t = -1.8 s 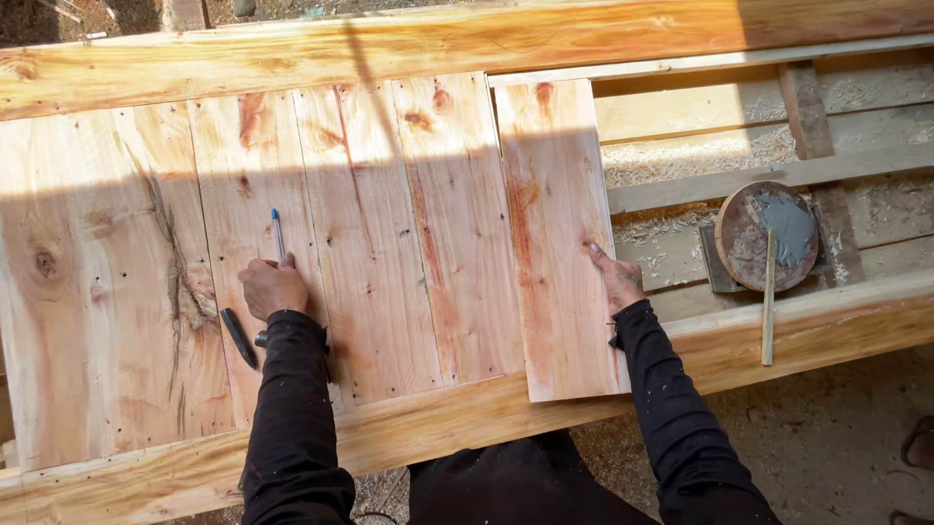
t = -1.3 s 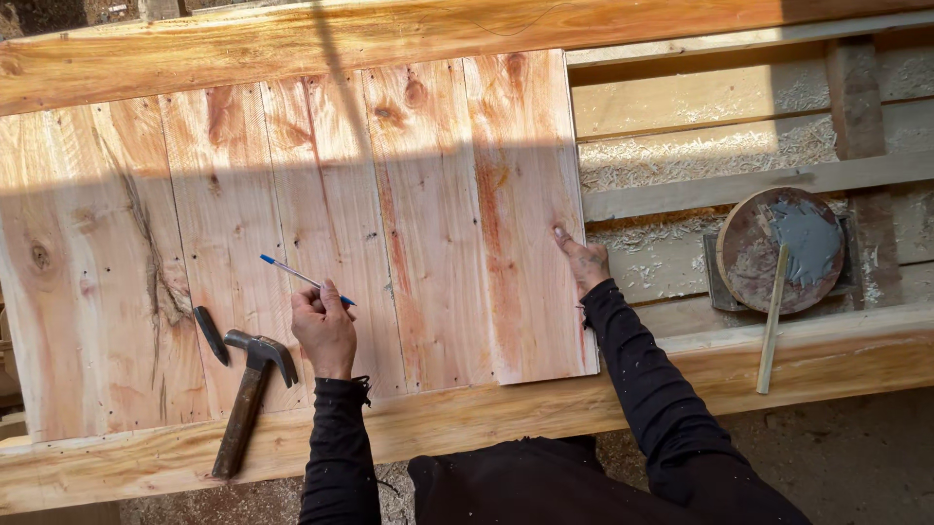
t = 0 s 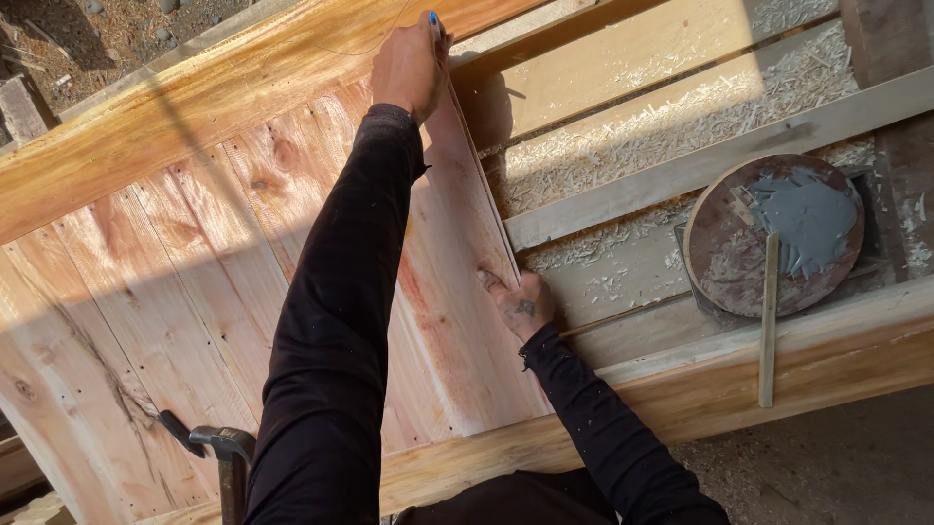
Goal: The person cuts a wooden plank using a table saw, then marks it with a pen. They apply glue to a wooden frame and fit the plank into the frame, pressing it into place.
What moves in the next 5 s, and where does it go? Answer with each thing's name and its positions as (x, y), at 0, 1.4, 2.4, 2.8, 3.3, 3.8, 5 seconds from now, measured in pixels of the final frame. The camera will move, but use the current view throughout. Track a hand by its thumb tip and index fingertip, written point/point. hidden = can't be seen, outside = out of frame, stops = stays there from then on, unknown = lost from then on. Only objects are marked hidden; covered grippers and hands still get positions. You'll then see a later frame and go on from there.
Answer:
reddish wooden plank: (455, 262) (457, 301) (465, 315) (467, 310) (460, 290) (458, 289) (449, 284)
blue ballpoint pen: (435, 29) (513, 223) (428, 411) (420, 416) (428, 428) (565, 395) outside
left hand: (446, 32)/(431, 38) (515, 225)/(515, 220) (477, 406)/(434, 370) (478, 412)/(423, 376) (467, 414)/(437, 384) (578, 403)/(563, 406) outside/(281, 522)
right hand: (479, 276)/(496, 288) (481, 274)/(504, 289) (496, 289)/(511, 300) (495, 294)/(508, 296) (514, 310)/(509, 289) (532, 353)/(522, 336) (518, 338)/(525, 335)

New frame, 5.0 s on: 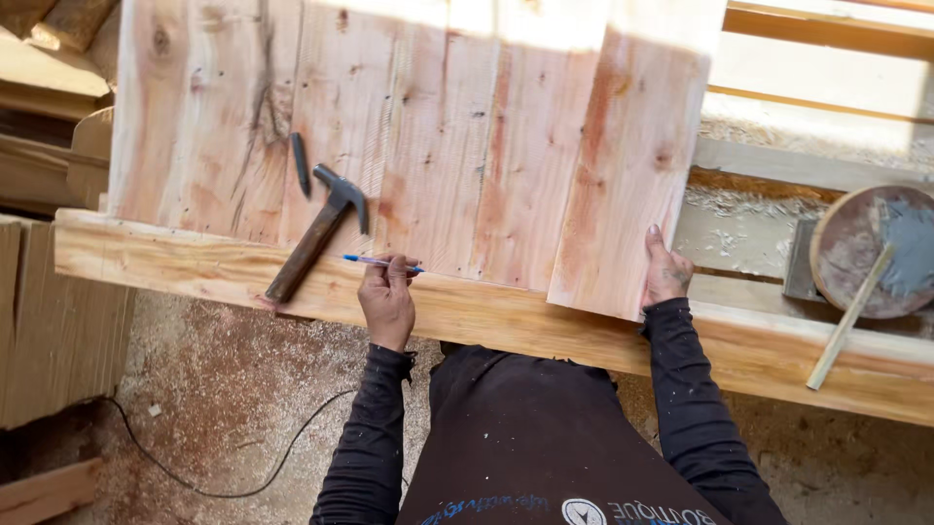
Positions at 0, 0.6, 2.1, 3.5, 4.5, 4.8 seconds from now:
reddish wooden plank: (639, 146) (413, 132) (458, 140) stops
blue ballpoint pen: (382, 264) (241, 184) (267, 197) stops
thin wooden glue stick: hidden hidden (825, 274) (815, 260) (778, 237) (601, 187)
left hand: (399, 255)/(402, 256) (263, 194)/(252, 202) (826, 311)/(829, 280) (803, 263)/(832, 253) (786, 247)/(783, 230) (619, 207)/(606, 188)
right hand: (651, 229)/(642, 240) (462, 216)/(467, 233) (778, 333)/(781, 334) (838, 322)/(876, 323) (841, 314)/(878, 319) (833, 316)/(843, 323)

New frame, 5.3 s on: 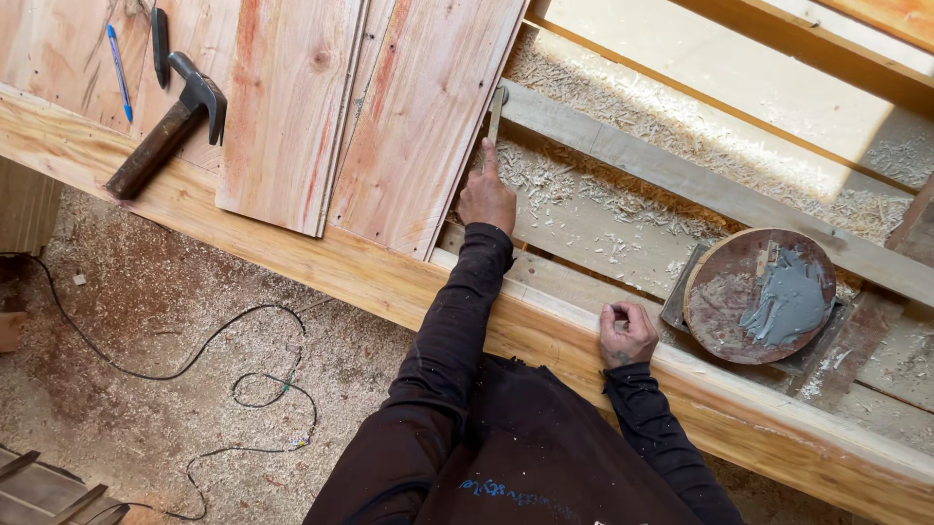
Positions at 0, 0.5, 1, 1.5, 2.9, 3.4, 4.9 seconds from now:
thin wooden glue stick: (492, 134) (484, 134) (494, 133) (540, 158) (727, 295) (716, 318) (497, 261)
left hand: (494, 189)/(484, 142) (478, 180)/(471, 143) (481, 185)/(482, 139) (518, 207)/(526, 165) (695, 304)/(728, 293) (704, 319)/(725, 317) (477, 242)/(496, 255)
right hand: (609, 306)/(615, 310) (606, 306)/(611, 309) (604, 304)/(609, 308) (602, 306)/(607, 309) (688, 339)/(749, 377) (701, 342)/(751, 381) (403, 293)/(470, 315)

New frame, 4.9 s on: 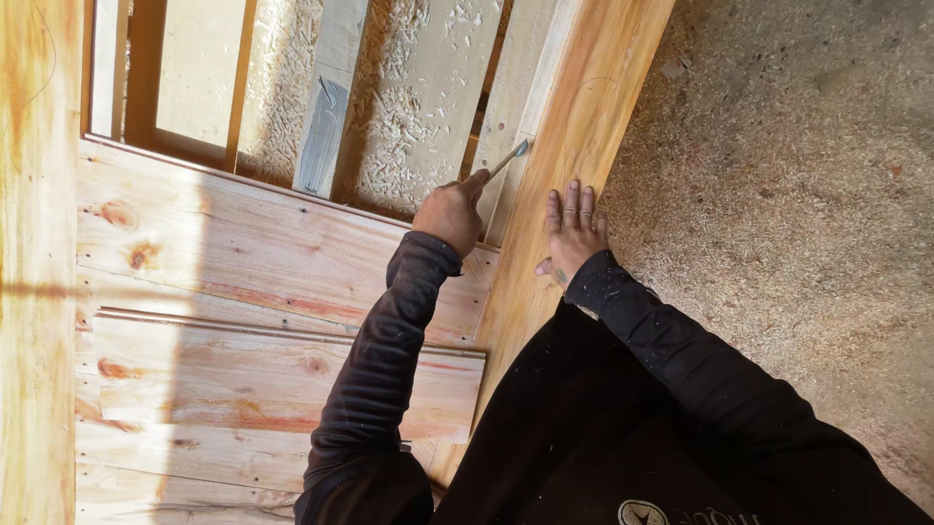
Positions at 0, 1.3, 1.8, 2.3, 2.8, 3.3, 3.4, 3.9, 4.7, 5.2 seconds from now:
thin wooden glue stick: (492, 171) (420, 215) (430, 172) (431, 135) (417, 171) (410, 193) (409, 180) (409, 179) (416, 197) (413, 143)
left hand: (473, 197)/(485, 173) (449, 214)/(466, 203) (441, 174)/(473, 164) (445, 147)/(480, 132) (436, 195)/(467, 191) (441, 201)/(453, 200) (441, 191)/(454, 188) (443, 211)/(456, 204) (449, 219)/(464, 213) (447, 164)/(467, 160)

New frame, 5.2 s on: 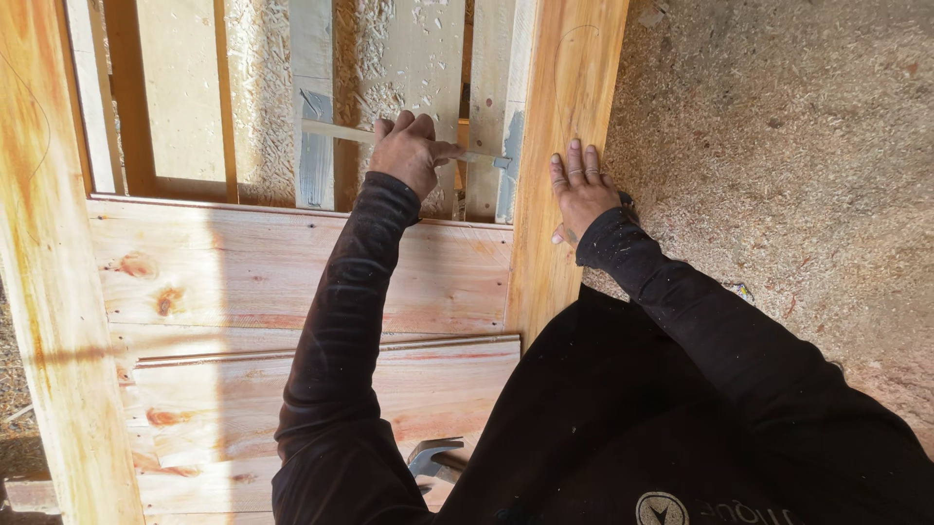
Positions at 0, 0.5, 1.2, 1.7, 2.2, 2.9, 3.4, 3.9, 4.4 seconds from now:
thin wooden glue stick: (406, 144) (450, 37) outside outside (186, 177) (179, 175) (167, 132) (164, 127) hidden
left hand: (443, 159)/(461, 151) (451, 66)/(444, 33) outside outside (209, 171)/(181, 180) (208, 161)/(180, 185) (211, 118)/(177, 146) (218, 146)/(182, 142) (172, 79)/(156, 82)
right hand: (556, 240)/(557, 159) (552, 173)/(560, 121) outside outside (367, 24)/outside (383, 33)/(311, 21) (382, 37)/(310, 24) (377, 39)/(310, 28) (370, 69)/(313, 63)

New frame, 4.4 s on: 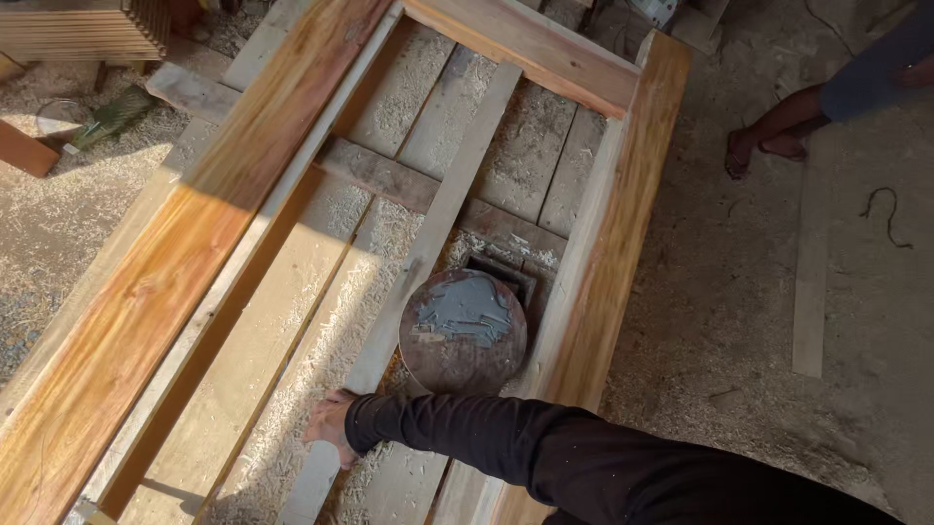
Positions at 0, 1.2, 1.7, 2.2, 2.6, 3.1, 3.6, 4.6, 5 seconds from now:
thin wooden glue stick: hidden outside (150, 479) (164, 456) (157, 482) (342, 423) (448, 385) (191, 502) (142, 478)
left hand: (175, 476)/(159, 463) outside (189, 487)/(150, 490) (202, 481)/(163, 471) (164, 502)/(162, 485) (349, 454)/(333, 427) (460, 388)/(448, 360) (207, 509)/(194, 497) (173, 501)/(140, 486)
right hand: (355, 468)/(309, 438) (368, 443)/(323, 418) (365, 447)/(321, 420) (366, 447)/(322, 420) (365, 450)/(321, 421) (433, 485)/(416, 465) (532, 377)/(527, 348) (525, 438)/(506, 417) (423, 465)/(395, 443)

